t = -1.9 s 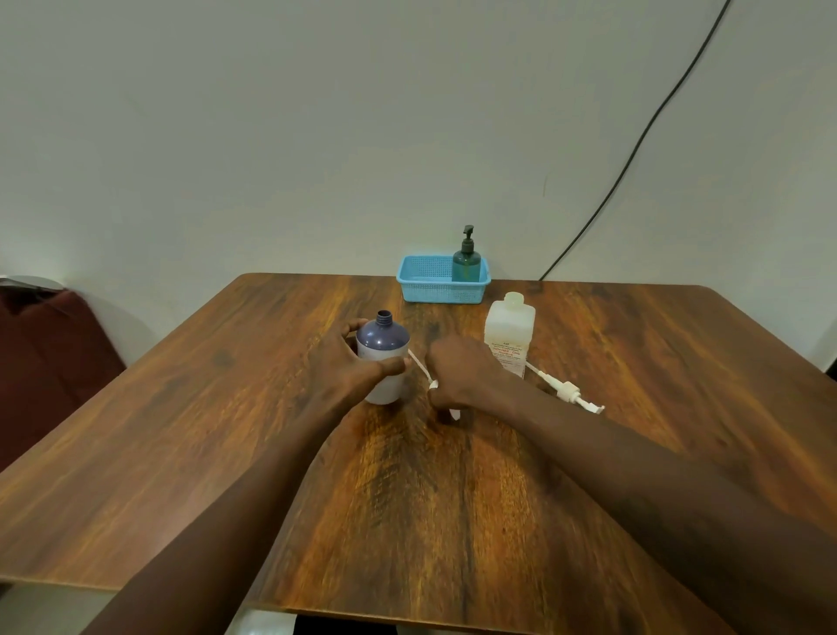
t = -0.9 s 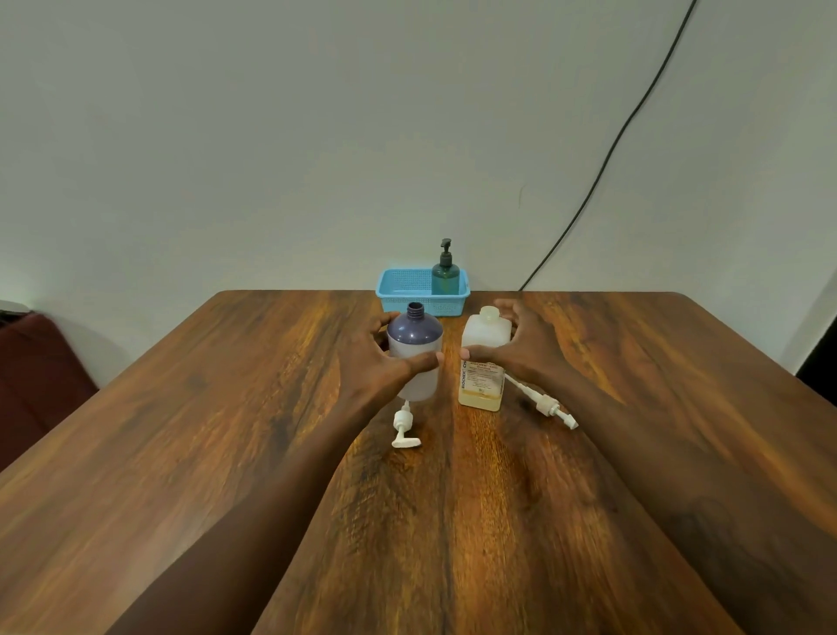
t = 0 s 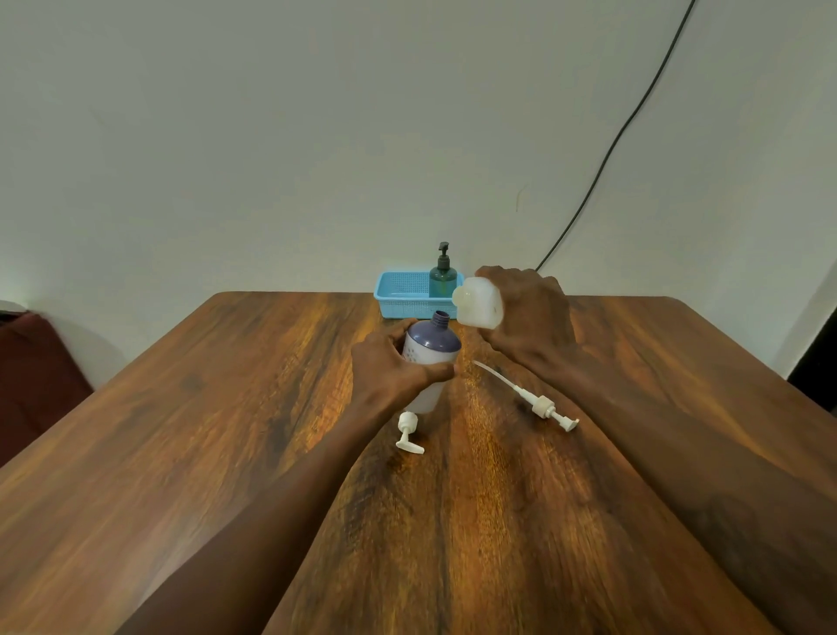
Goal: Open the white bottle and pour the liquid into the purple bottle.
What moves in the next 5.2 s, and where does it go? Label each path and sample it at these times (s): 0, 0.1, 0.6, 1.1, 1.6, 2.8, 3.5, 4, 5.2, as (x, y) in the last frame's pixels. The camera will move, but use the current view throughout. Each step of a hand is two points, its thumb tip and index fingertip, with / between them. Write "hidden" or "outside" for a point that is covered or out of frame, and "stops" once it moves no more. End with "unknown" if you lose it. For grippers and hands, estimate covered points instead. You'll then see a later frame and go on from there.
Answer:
white rectangular bottle with label: (490, 306) (491, 307) (491, 303) (491, 301) (487, 301) (478, 299) (477, 299) (476, 299) (475, 349)
left hand: (455, 365)/(426, 319) (458, 364)/(429, 318) (461, 359)/(433, 316) (457, 361)/(428, 316) (453, 360)/(423, 315) (448, 364)/(420, 320) (449, 364)/(421, 319) (445, 366)/(417, 323) (439, 372)/(413, 329)
right hand: (470, 324)/(483, 281) (476, 327)/(483, 279) (487, 323)/(481, 272) (491, 325)/(476, 273) (488, 324)/(472, 272) (483, 322)/(464, 272) (480, 322)/(462, 272) (480, 319)/(462, 272) (451, 360)/(475, 312)

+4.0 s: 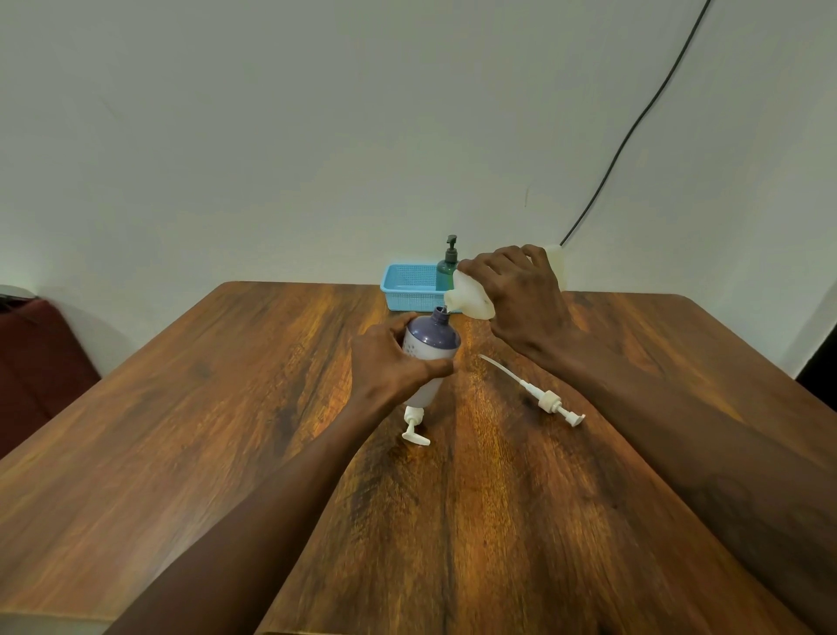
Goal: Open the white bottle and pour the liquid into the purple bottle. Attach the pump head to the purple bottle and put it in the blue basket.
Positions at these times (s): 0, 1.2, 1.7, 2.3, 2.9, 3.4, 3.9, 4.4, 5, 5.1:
purple bottle: (429, 355) (425, 358) (414, 363) (364, 368) (367, 374) (373, 377) (392, 350) (401, 339) (405, 326) (401, 322)
white rectangular bottle with label: (490, 291) (487, 341) (484, 360) stops
short white pump head: (413, 418) (413, 418) (413, 418) (412, 415) (399, 288) (409, 262) (395, 289) (409, 277) (413, 259) (405, 265)
left hand: (453, 358)/(425, 315) (447, 364)/(422, 321) (439, 368)/(408, 327) (387, 369)/(352, 333) (387, 375)/(356, 337) (394, 378)/(366, 342) (416, 349)/(382, 308) (429, 332)/(392, 294) (432, 320)/(398, 285) (428, 316)/(396, 283)
right hand: (489, 313)/(471, 265) (459, 353)/(484, 306) (456, 356)/(488, 293) (430, 412)/(395, 402) (400, 304)/(398, 268) (408, 274)/(411, 245) (399, 294)/(393, 278) (382, 285)/(421, 281) (384, 263)/(404, 235) (395, 274)/(401, 231)

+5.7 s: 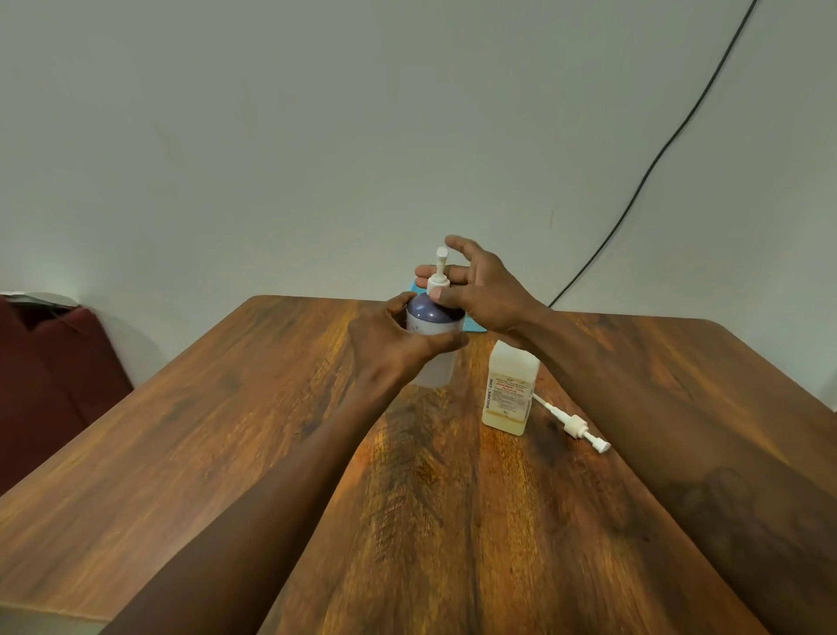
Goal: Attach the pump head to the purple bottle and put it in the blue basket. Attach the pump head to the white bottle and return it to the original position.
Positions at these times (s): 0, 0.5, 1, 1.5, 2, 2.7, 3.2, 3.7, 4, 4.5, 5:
purple bottle: (434, 335) (431, 331) (433, 290) (434, 260) (438, 291) stops
white rectangular bottle with label: (510, 385) (510, 385) (510, 385) (510, 385) (510, 385) (510, 385) (509, 381) (503, 378) (472, 370) (460, 374) (459, 369)
short white pump head: (438, 279) (438, 274) (438, 240) (440, 225) (438, 265) stops
long white pump head: (575, 426) (575, 426) (575, 426) (575, 426) (575, 426) (575, 426) (576, 425) (547, 420) (542, 326) (541, 219) (546, 212)
left hand: (463, 328)/(428, 297) (463, 325)/(430, 294) (458, 287)/(431, 265) (458, 261)/(434, 245) (454, 297)/(434, 285) (478, 289)/(466, 285) (519, 387)/(508, 338) (514, 379)/(489, 333) (487, 372)/(464, 328) (476, 375)/(455, 334) (474, 370)/(447, 327)
right hand: (429, 294)/(443, 250) (420, 290)/(451, 267) (425, 253)/(448, 228) (431, 237)/(440, 223) (437, 274)/(444, 258) (494, 294)/(493, 283) (583, 407)/(563, 415) (556, 420)/(533, 406) (547, 327)/(542, 316) (547, 210)/(537, 218) (552, 202)/(542, 209)

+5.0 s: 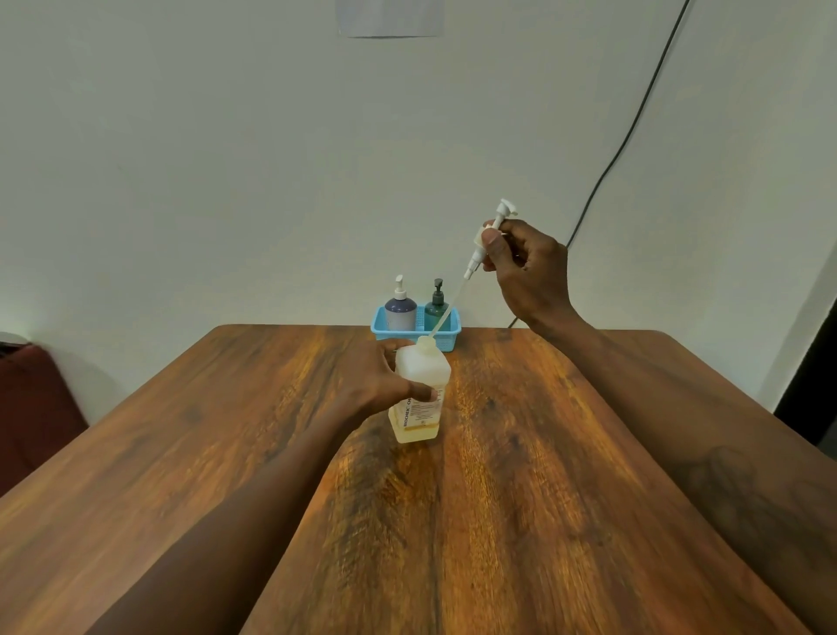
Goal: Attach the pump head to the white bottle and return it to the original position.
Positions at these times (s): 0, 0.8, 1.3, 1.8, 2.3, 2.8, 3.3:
white rectangular bottle with label: (420, 389) (447, 366) (456, 364) (460, 363) (459, 352) (474, 335) (530, 304)
long white pump head: (487, 238) (449, 294) (461, 292) (473, 289) (473, 283) (483, 274) (536, 260)
left hand: (432, 389)/(407, 348) (462, 353)/(434, 315) (473, 350)/(448, 312) (478, 346)/(447, 314) (479, 342)/(449, 308) (489, 329)/(468, 292) (544, 289)/(530, 273)
right hand: (490, 230)/(484, 236) (444, 309)/(454, 293) (457, 302)/(452, 288) (434, 298)/(468, 300) (440, 292)/(462, 284) (463, 286)/(474, 270) (523, 266)/(534, 256)

